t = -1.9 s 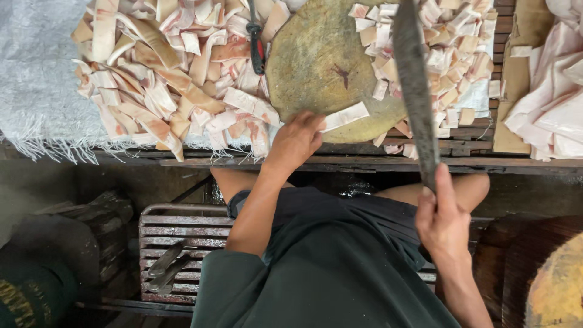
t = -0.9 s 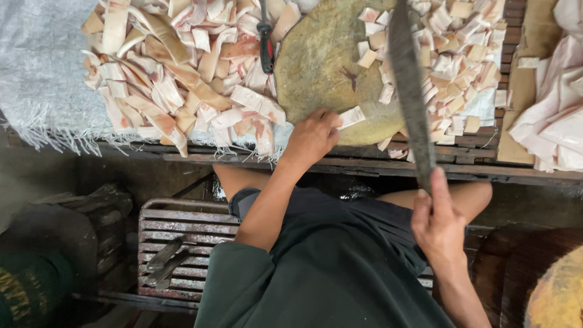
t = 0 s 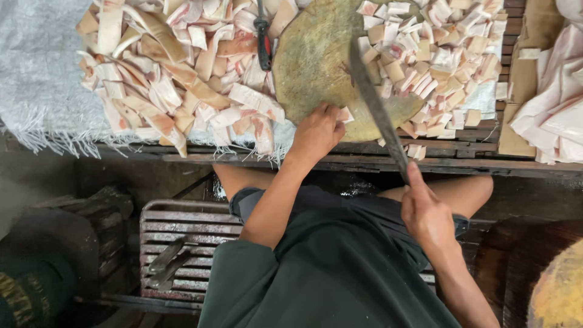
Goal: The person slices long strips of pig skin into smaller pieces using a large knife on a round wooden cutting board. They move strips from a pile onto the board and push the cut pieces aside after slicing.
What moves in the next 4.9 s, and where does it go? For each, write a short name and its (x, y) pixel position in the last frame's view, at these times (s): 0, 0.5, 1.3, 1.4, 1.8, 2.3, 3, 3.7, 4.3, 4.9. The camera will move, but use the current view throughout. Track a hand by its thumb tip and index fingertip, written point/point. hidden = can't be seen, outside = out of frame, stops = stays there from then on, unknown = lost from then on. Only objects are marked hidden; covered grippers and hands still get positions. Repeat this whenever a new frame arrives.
large machete-style knife: (383, 123) (363, 131) (404, 88) (404, 92) (408, 113) (487, 96) (427, 104) (386, 127) (379, 126) (377, 123)
wide pale pig skin strip: (257, 101) (257, 101) (257, 102) (258, 100) (360, 104) (359, 118) (363, 120) (360, 128) (355, 129) (358, 124)
left hand: (338, 128)/(336, 117) (332, 137)/(332, 121) (265, 106)/(257, 92) (261, 100)/(254, 88) (336, 128)/(350, 117) (327, 141)/(340, 134) (325, 137)/(339, 125) (325, 148)/(337, 136) (329, 145)/(341, 132) (336, 140)/(346, 128)
right hand: (408, 194)/(414, 166) (392, 195)/(395, 164) (432, 141)/(436, 113) (430, 140)/(435, 113) (421, 164)/(429, 136) (457, 191)/(493, 170) (441, 192)/(458, 163) (416, 205)/(423, 176) (404, 196)/(408, 169) (401, 196)/(404, 168)

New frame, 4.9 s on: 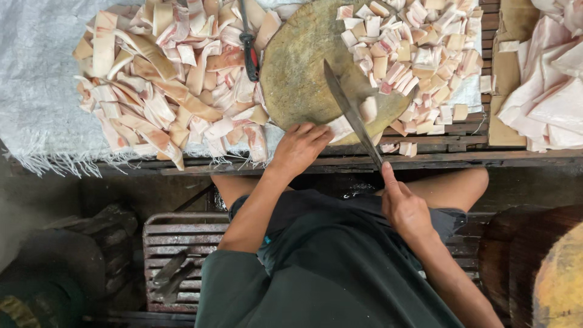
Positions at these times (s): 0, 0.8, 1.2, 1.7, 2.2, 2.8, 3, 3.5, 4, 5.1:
large machete-style knife: (358, 126) (368, 124) (359, 138) (391, 112) (453, 115) (430, 112) (430, 114) (434, 112) (422, 104) (398, 105)
bunch of cut pig skin pieces: hidden hidden (369, 66) (369, 66) (368, 65) outside outside outside outside outside
left hand: (320, 145)/(329, 133) (329, 145)/(330, 131) (328, 143)/(327, 136) (332, 147)/(325, 139) (395, 130)/(373, 89) outside (384, 7)/outside (412, 65)/(399, 36) outside (200, 49)/(195, 34)
right hand: (388, 194)/(388, 166) (393, 186)/(398, 158) (384, 191)/(387, 169) (397, 198)/(409, 173) (434, 178)/(455, 152) (418, 172)/(438, 148) (419, 173)/(437, 150) (422, 171)/(439, 149) (412, 162)/(428, 140) (400, 152)/(394, 139)

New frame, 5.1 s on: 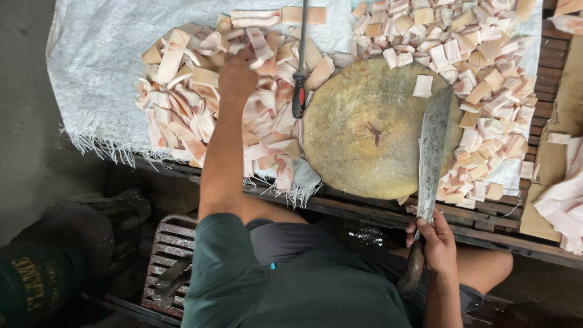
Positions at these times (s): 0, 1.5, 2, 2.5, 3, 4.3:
large machete-style knife: (429, 173) (456, 156) (463, 159) (462, 159) (461, 158) (422, 133)
pink-white pig skin strip: (256, 17) (275, 23) hidden hidden hidden hidden
left hand: (250, 73)/(248, 59) (269, 23)/(269, 7) (300, 126)/(273, 80) (191, 70)/(183, 66) (176, 71)/(165, 64) (206, 60)/(193, 40)
right hand: (421, 221)/(417, 205) (439, 214)/(437, 200) (443, 212)/(442, 203) unknown

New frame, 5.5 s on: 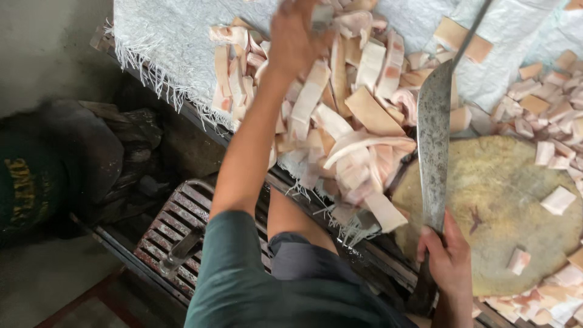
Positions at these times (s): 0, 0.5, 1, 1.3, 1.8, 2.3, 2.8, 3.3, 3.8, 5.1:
large machete-style knife: (435, 178) (426, 162) (428, 169) (436, 181) (484, 179) (482, 178) (525, 286) outside outside outside
flat tan pig skin strip: (463, 39) (463, 39) (463, 39) (463, 39) (463, 39) (462, 43) (533, 244) (472, 297) (476, 299) (458, 293)
curved pale pig skin strip: (360, 142) (360, 142) (360, 142) (380, 127) hidden hidden hidden hidden hidden hidden
right hand: (426, 229)/(428, 205) (419, 218)/(426, 194) (421, 220)/(427, 190) (426, 229)/(430, 202) (449, 236)/(455, 215) (455, 232)/(464, 208) outside/(521, 310) outside outside outside

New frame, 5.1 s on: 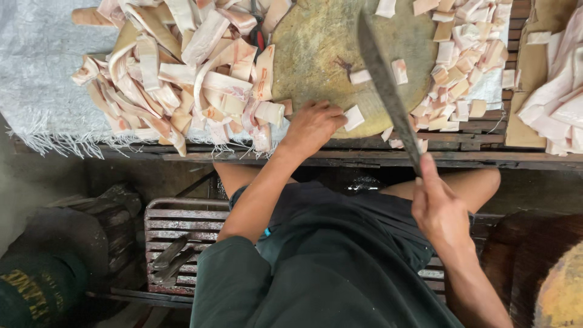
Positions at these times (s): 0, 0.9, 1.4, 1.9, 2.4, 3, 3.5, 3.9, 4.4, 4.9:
large machete-style knife: (394, 105) (389, 103) (435, 102) (431, 96) (421, 104) (435, 99) (422, 99) (385, 110) (408, 100) (418, 99)
short white pig skin strip: (269, 112) (256, 109) (343, 55) (359, 111) (353, 118) (351, 114) (348, 115) (344, 119) hidden hidden
long red-streaked pig skin strip: (263, 73) (263, 73) (263, 73) (263, 73) (263, 73) (263, 73) (263, 73) (263, 73) (263, 73) (301, 50)
left hand: (332, 126)/(342, 124) (271, 115)/(271, 103) (316, 84)/(320, 53) (327, 127)/(343, 117) (325, 127)/(339, 119) (327, 125)/(337, 119) (327, 124)/(335, 119) (316, 122)/(325, 109) (278, 111)/(273, 95) (312, 53)/(309, 38)
right hand: (420, 185)/(429, 158) (424, 168)/(426, 140) (443, 161)/(456, 134) (439, 181)/(458, 158) (434, 189)/(450, 162) (430, 189)/(453, 165) (420, 191)/(440, 167) (410, 194)/(417, 163) (431, 166)/(436, 135) (433, 163)/(443, 135)

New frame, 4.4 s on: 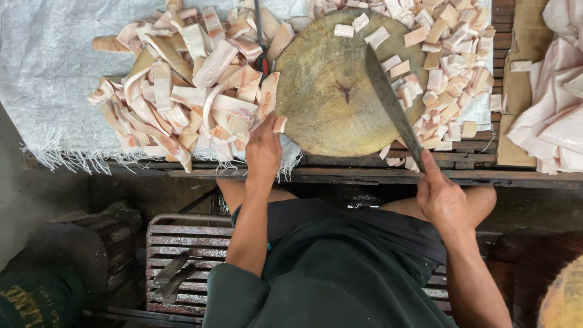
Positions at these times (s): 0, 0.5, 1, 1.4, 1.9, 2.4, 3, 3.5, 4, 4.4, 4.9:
large machete-style knife: (398, 118) (407, 118) (428, 104) (346, 129) (341, 146) (311, 124) (395, 125) (367, 116) (363, 121) (394, 122) (397, 133)
long red-streaked pig skin strip: (268, 96) (300, 74) (319, 74) (345, 95) (344, 98) (338, 87) (340, 79) (313, 90) (312, 80) (321, 77) (328, 79)
short pink pig skin piece: hidden hidden hidden hidden hidden (292, 150) (279, 109) stops
left hand: (278, 129)/(274, 114) (309, 76)/(306, 64) (301, 96)/(284, 76) (308, 162)/(300, 165) (298, 160)/(289, 164) (324, 158)/(314, 163) (346, 110)/(337, 95) (322, 120)/(314, 109) (333, 123)/(326, 116) (309, 89)/(311, 79) (323, 80)/(324, 68)
right hand: (423, 180)/(426, 150) (424, 176)/(432, 150) (430, 176)/(444, 147) (383, 187)/(383, 161) (400, 196)/(386, 172) (362, 170)/(353, 147) (412, 183)/(421, 158) (417, 166)/(409, 138) (420, 158)/(401, 133) (421, 176)/(422, 148) (409, 178)/(416, 153)

